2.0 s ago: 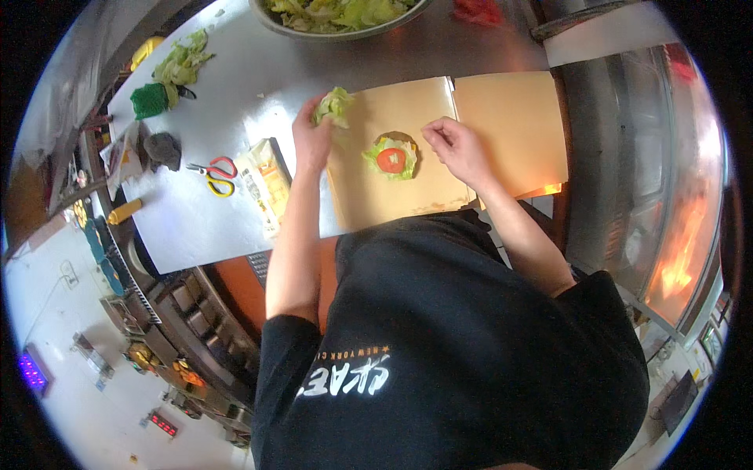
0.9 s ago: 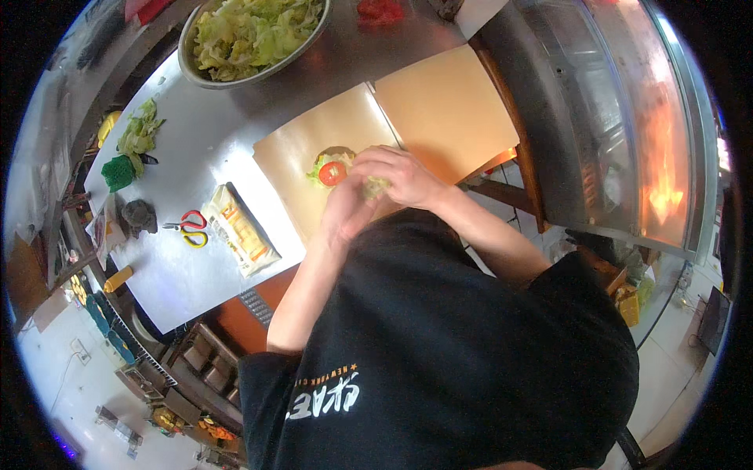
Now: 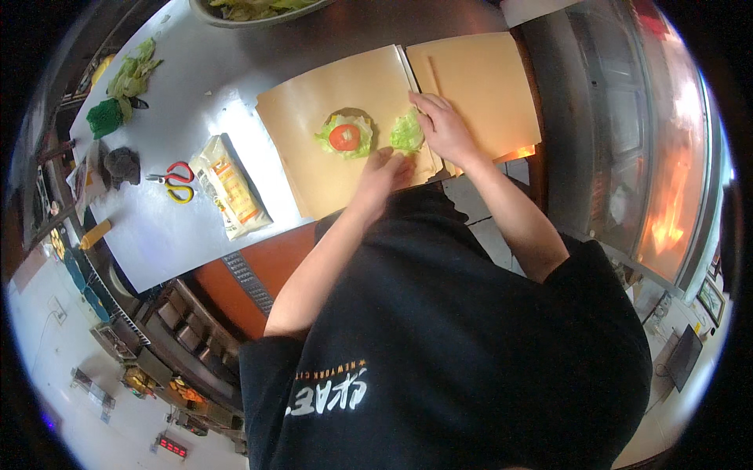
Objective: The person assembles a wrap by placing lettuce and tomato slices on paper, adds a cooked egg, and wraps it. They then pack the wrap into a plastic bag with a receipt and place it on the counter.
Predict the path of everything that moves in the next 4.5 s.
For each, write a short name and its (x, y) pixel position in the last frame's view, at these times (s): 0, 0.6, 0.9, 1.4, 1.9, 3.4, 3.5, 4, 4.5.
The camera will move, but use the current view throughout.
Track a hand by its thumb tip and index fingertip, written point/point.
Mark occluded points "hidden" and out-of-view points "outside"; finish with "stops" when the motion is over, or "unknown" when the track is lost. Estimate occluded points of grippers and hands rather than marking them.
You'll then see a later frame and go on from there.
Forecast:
green lettuce leaf: (406, 132) (356, 141) (341, 135) (344, 133) (340, 132) (331, 130) stops
left hand: (398, 153)/(398, 151) (350, 153)/(357, 152) (338, 144)/(324, 151) (341, 143)/(330, 142) (334, 148)/(324, 142) (322, 164)/(298, 150) (314, 167)/(290, 155) (302, 169)/(288, 161) (300, 173)/(291, 165)
right hand: (412, 122)/(409, 100) (366, 139)/(368, 126) (359, 130)/(367, 110) (355, 131)/(361, 104) (354, 128)/(357, 121) outside outside outside outside

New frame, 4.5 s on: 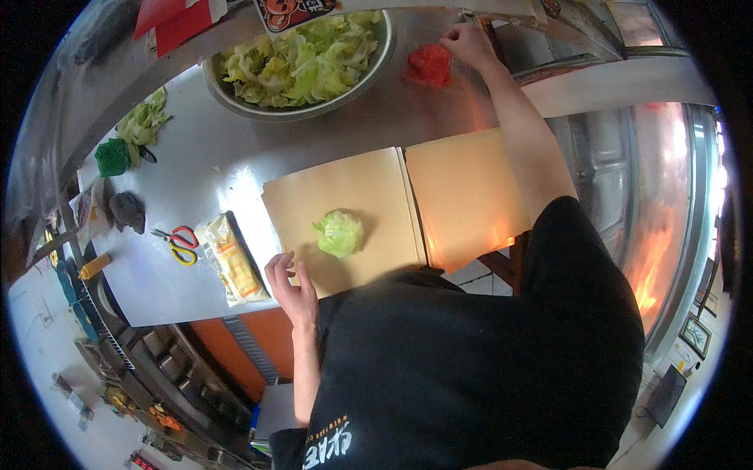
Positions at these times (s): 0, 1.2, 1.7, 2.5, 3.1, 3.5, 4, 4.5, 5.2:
red tomato slice: hidden (348, 239) (339, 230) (332, 241) (319, 254) (319, 254) hidden hidden hidden
metal tongs: hidden hidden hidden hidden hidden hidden outside (336, 469) outside
left hand: (301, 262)/(293, 254) (332, 252)/(317, 236) (330, 251)/(326, 230) (338, 252)/(323, 230) (354, 285)/(378, 282) (353, 369)/(354, 379) (344, 333)/(345, 324) (338, 392)/(342, 385) (332, 392)/(335, 388)
right hand: (441, 44)/(446, 37) (358, 220)/(362, 220) (348, 214)/(357, 213) (354, 217)/(358, 209) (391, 296)/(395, 279) (361, 373)/(375, 367) (350, 468)/(339, 463) (332, 466)/(330, 464) outside/(334, 467)

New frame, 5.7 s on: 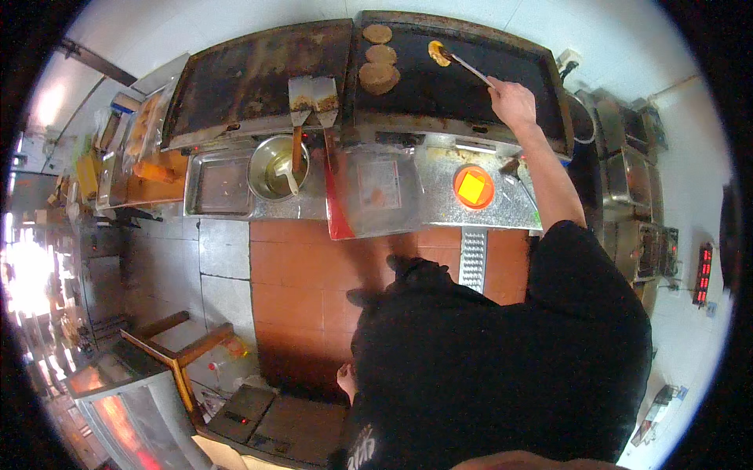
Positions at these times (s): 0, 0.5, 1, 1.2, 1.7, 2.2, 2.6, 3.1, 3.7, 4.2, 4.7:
fried egg: (439, 53) (446, 55) (451, 71) (451, 71) (450, 76) (452, 73) (433, 64) (421, 53) (165, 344) outside outside
metal tongs: (473, 70) (482, 68) (488, 68) (482, 72) (471, 81) (484, 97) (461, 83) (461, 67) (199, 272) (243, 464) (255, 456)
left hand: (348, 362)/(346, 364) (364, 357)/(363, 358) (373, 352)/(372, 354) (361, 356)/(361, 358) (358, 362)/(357, 362) (361, 361)/(358, 360) (360, 357)/(357, 358) (356, 364)/(358, 364) (325, 397)/(326, 395) (294, 463)/(297, 465) (277, 465)/outside
right hand: (491, 90)/(489, 80) (503, 85)/(504, 83) (511, 85)/(511, 82) (502, 87)/(499, 81) (487, 94)/(489, 84) (500, 112)/(496, 113) (480, 101)/(477, 96) (483, 87)/(482, 80) (227, 289)/(218, 268) (241, 460)/(238, 458) (247, 452)/(248, 450)

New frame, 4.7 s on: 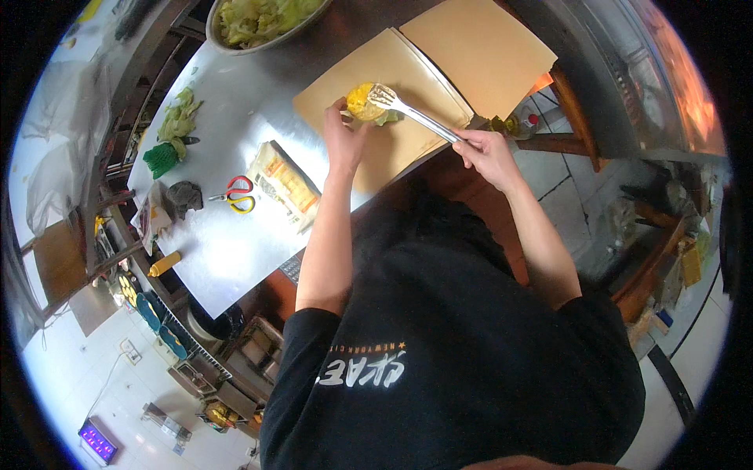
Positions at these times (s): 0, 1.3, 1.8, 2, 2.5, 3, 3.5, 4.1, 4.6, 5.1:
metal tongs: (424, 120) (515, 261) (483, 421) hidden hidden hidden hidden hidden hidden hidden
left hand: (371, 122)/(345, 101) (338, 132)/(308, 106) (405, 256)/(418, 246) (407, 274)/(411, 257) (379, 248)/(374, 251) (325, 115)/(336, 112) (339, 113)/(350, 112) (349, 114)/(354, 114) (343, 123)/(347, 122) (320, 109)/(328, 112)
right hand: (454, 145)/(449, 132) (503, 288)/(511, 282) (480, 423)/(474, 425) (464, 425)/(463, 429) (486, 343)/(482, 340) (455, 117)/(464, 109) (456, 118)/(469, 118) (448, 109)/(455, 114) (403, 145)/(395, 151) (410, 140)/(404, 151)

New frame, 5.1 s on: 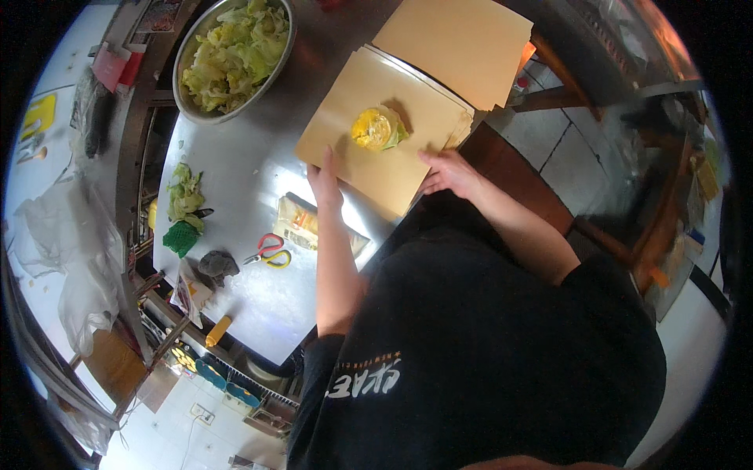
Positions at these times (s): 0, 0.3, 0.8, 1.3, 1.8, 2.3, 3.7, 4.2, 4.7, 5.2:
brown wrapping paper sheet: (382, 133) (392, 133) (391, 123) (391, 115) (386, 123) (389, 135) (397, 131) (390, 110) (383, 102) (382, 104)
left hand: (322, 148)/(331, 147) (355, 138)/(344, 117) (400, 136)/(387, 108) (390, 114)/(362, 105) (388, 141)/(355, 116) (385, 154)/(392, 125) (393, 153)/(406, 131) (402, 138)/(397, 135) (395, 126)/(368, 100) (391, 114)/(379, 103)
right hand: (420, 152)/(417, 163) (440, 119)/(436, 123) (394, 126)/(387, 106) (406, 108)/(390, 101) (364, 145)/(371, 110) (376, 77)/(373, 90) (422, 159)/(425, 156) (411, 125)/(423, 120) (404, 109)/(404, 94) (399, 110)/(389, 100)

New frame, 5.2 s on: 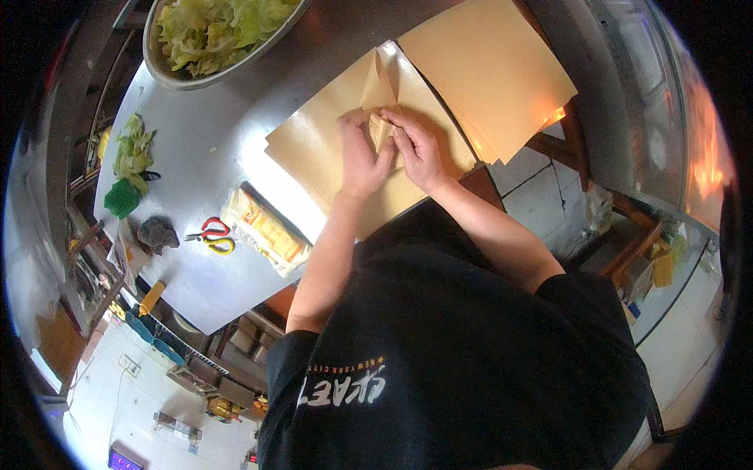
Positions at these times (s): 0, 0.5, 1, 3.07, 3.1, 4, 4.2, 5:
brown wrapping paper sheet: (380, 122) (389, 134) (392, 134) (390, 131) (388, 131) (385, 123) (386, 125) (514, 231)
left hand: (386, 135)/(377, 116) (385, 126)/(365, 122) (379, 124)/(386, 108) (392, 150)/(388, 120) (393, 148)/(390, 118) (388, 155)/(385, 117) (396, 144)/(380, 108) unknown
right hand: (395, 130)/(388, 114) (379, 110)/(376, 98) (407, 150)/(400, 141) unknown

